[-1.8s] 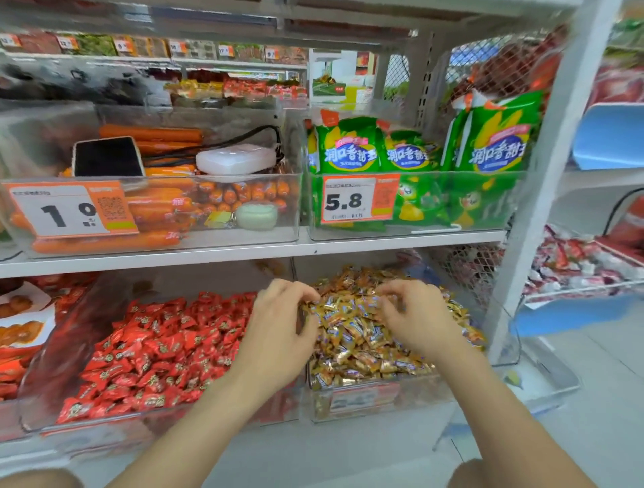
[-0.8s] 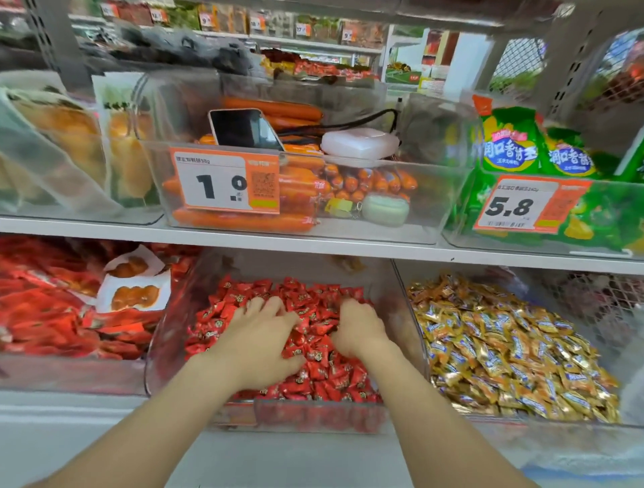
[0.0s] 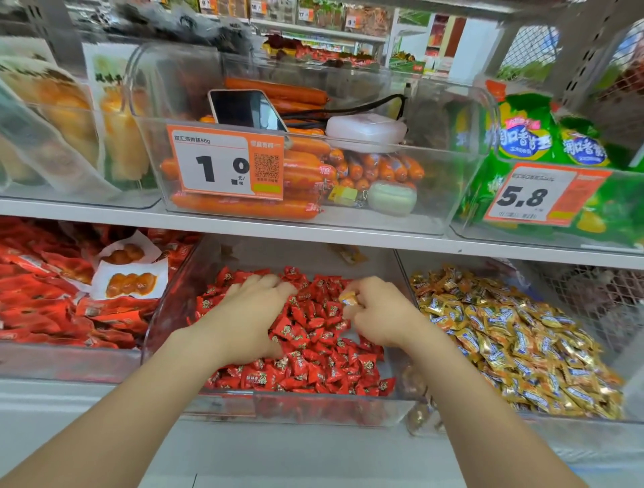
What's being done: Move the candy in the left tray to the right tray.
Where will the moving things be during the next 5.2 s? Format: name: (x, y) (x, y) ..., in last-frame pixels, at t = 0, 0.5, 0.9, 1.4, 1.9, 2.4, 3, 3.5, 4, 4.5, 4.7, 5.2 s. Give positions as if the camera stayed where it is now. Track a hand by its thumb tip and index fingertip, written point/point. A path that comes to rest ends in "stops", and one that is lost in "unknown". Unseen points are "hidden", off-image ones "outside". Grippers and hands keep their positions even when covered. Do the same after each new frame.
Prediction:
gold-wrapped candy: (348, 299) (372, 293) hidden hidden hidden hidden hidden hidden hidden hidden hidden hidden
left hand: (283, 351)/(297, 298) (302, 361)/(289, 326) (353, 347)/(353, 337) (287, 373)/(252, 327) (266, 400)/(263, 307) (278, 324)/(286, 285) (242, 389)/(238, 312) (228, 351)/(257, 307) (255, 385)/(249, 343) (248, 340)/(274, 309) (236, 327)/(263, 320) (276, 341)/(277, 336)
right hand: (348, 304)/(343, 298) (368, 296)/(356, 286) (446, 310)/(439, 296) (353, 385)/(331, 363) (357, 356)/(345, 338) (328, 342)/(311, 326) (317, 329)/(303, 302) (277, 350)/(270, 335) (261, 392)/(260, 327) (331, 339)/(321, 294) (353, 323)/(322, 301) (355, 326)/(333, 310)

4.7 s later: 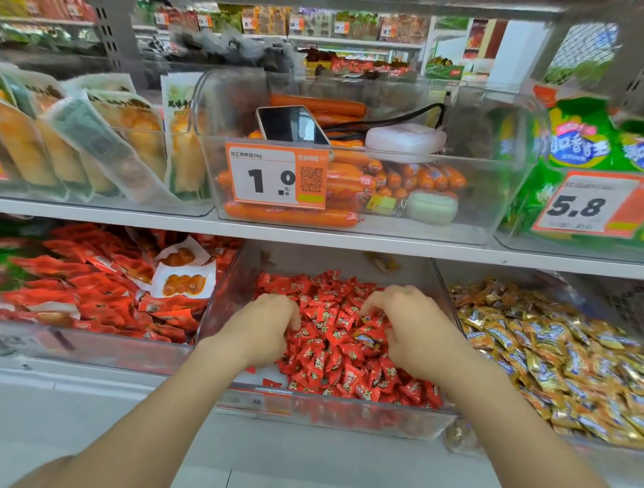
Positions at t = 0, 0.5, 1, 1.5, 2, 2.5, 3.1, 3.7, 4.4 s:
gold-wrapped candy: hidden (377, 326) (394, 305) hidden hidden hidden (443, 307) hidden hidden
gold-wrapped candy: hidden hidden (343, 337) hidden hidden hidden (417, 298) hidden hidden
left hand: (275, 330)/(299, 324) (313, 345)/(313, 341) (350, 343)/(337, 343) (297, 308)/(269, 325) (263, 334)/(288, 307) (257, 342)/(287, 330) (378, 317)/(381, 316) (336, 405)/(329, 362) (286, 331)/(305, 293)
right hand: (389, 332)/(358, 308) (391, 334)/(368, 317) (397, 310)/(374, 307) (330, 367)/(348, 373) (347, 350)/(296, 336) (356, 322)/(324, 308) (416, 304)/(410, 301) (430, 354)/(407, 344) (346, 331)/(342, 303)

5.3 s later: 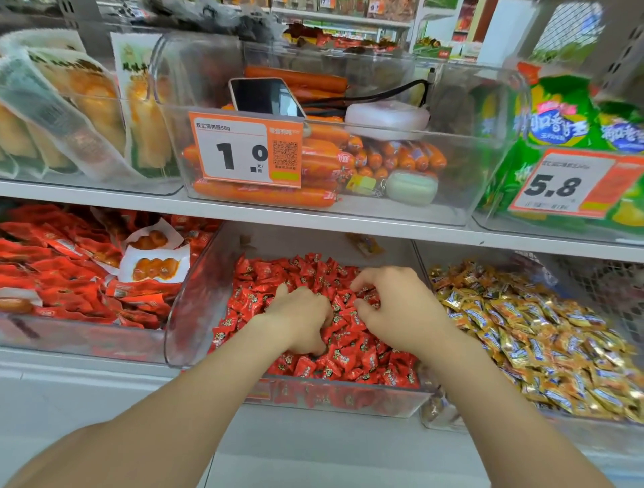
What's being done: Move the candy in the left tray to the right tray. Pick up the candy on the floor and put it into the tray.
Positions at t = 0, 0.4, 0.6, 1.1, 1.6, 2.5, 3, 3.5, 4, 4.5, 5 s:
clear tray of red candies: (307, 322) (307, 322) (307, 322) (307, 322) (307, 322) (307, 322) (307, 322) (314, 282) (314, 275) (291, 279) (291, 279)
gold-wrapped candy: hidden (315, 345) (315, 345) (319, 294) hidden hidden hidden hidden hidden hidden hidden
left hand: (324, 346)/(318, 334) (279, 323)/(296, 324) (277, 339)/(268, 329) (297, 336)/(272, 263) (367, 331)/(361, 315) (260, 375)/(264, 311) (293, 312)/(282, 319) (246, 329)/(267, 308) (286, 349)/(290, 344) (346, 459)/(343, 451) outside
right hand: (358, 295)/(351, 284) (343, 320)/(325, 322) (308, 349)/(313, 340) (323, 296)/(312, 293) (497, 307)/(489, 289) (306, 379)/(301, 289) (323, 334)/(338, 332) (359, 334)/(346, 327) (339, 358)/(338, 358) outside/(373, 478) outside

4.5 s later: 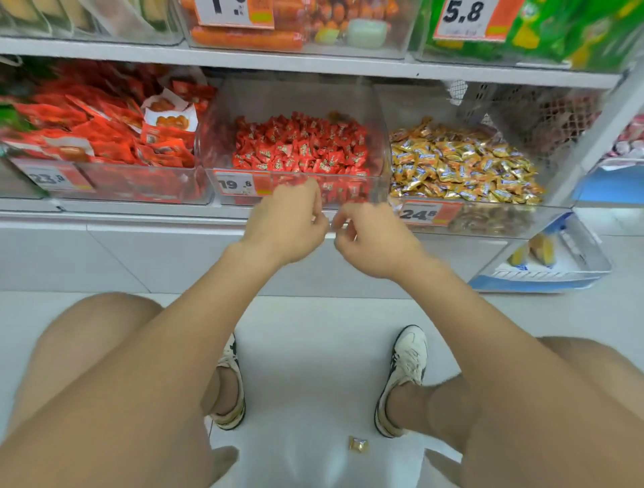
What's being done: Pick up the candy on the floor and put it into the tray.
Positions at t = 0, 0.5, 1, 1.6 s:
gold-wrapped candy: (357, 444) (357, 444) (354, 397) (486, 118)
left hand: (318, 213)/(316, 210) (332, 374)/(333, 380) (320, 371)/(322, 379) (403, 182)/(406, 180)
right hand: (342, 231)/(336, 231) (362, 423)/(363, 417) (356, 406)/(363, 416) (469, 132)/(471, 117)

